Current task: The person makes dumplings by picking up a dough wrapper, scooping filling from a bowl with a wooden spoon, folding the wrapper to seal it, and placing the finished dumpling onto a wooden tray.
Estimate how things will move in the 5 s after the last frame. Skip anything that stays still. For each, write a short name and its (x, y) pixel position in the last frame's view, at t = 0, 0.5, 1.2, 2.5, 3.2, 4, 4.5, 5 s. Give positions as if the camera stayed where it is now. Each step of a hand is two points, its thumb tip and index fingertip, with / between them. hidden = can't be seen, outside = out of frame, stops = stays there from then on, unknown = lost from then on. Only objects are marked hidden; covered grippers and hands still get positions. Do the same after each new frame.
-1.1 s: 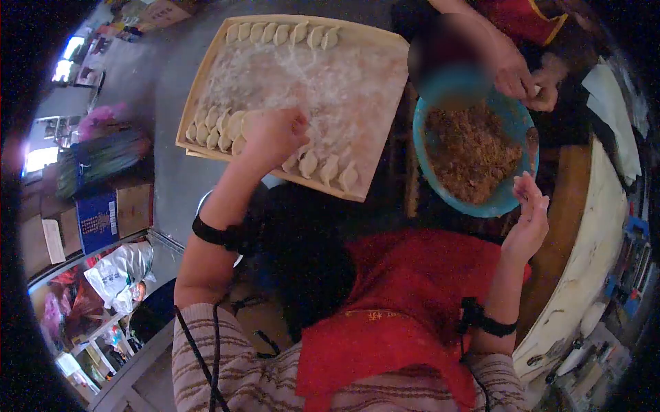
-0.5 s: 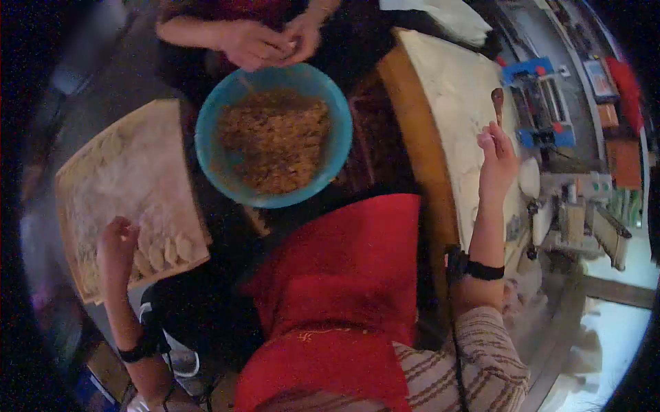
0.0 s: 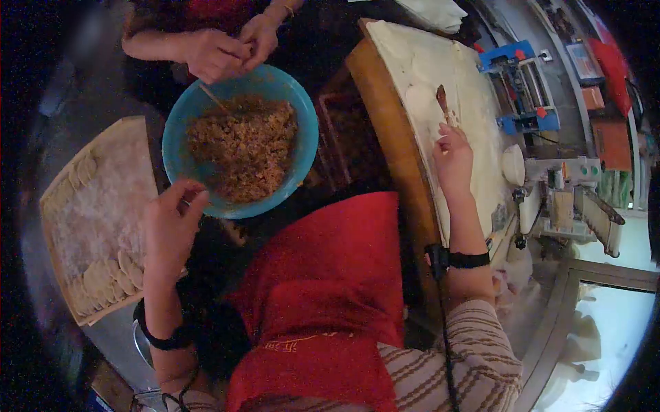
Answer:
wooden spoon: (443, 105) (487, 80) (233, 157) (196, 189) (198, 155) (158, 130) (141, 150) (170, 151)
round dough wrapper: hidden (473, 107) (179, 191) (182, 176) (183, 178) (180, 201) (178, 215) (148, 210)
left hand: (201, 195)/(198, 190) (208, 196)/(209, 189) (182, 187)/(194, 169) (194, 187)/(177, 163) (195, 188)/(181, 162) (176, 192)/(193, 190) (164, 200)/(188, 206) (136, 204)/(155, 207)
right hand: (437, 146)/(442, 129) (468, 113)/(479, 99) (251, 168)/(244, 157) (234, 217)/(218, 199) (236, 200)/(218, 176) (184, 204)/(172, 165) (176, 191)/(163, 181) (202, 174)/(189, 168)

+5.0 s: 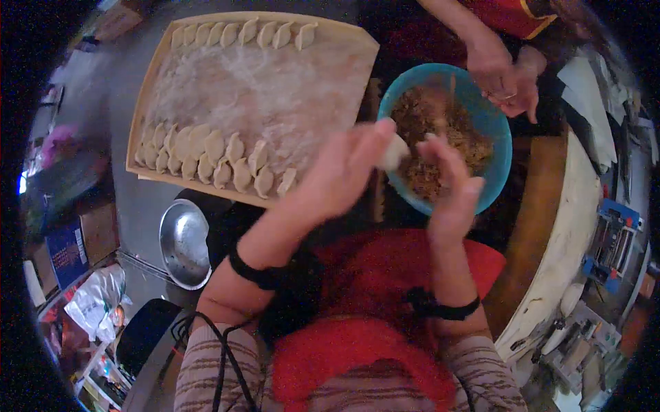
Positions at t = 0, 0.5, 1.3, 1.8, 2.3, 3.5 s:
wooden spoon: (438, 118) (529, 173) (584, 224) (592, 216) (434, 170) (420, 161)
round dough wrapper: (393, 151) hidden hidden hidden (282, 160) (282, 160)
round dough wrapper: hidden hidden hidden hidden (407, 151) (366, 112)
left hand: (386, 134)/(386, 149) (279, 156)/(273, 146) (361, 129)/(359, 122) (402, 157)/(407, 149) (411, 150)/(431, 142) (369, 124)/(372, 99)
right hand: (468, 172)/(435, 145) (527, 198)/(508, 177) (561, 243)/(573, 235) (574, 238)/(584, 228) (449, 187)/(448, 171) (449, 175)/(441, 173)

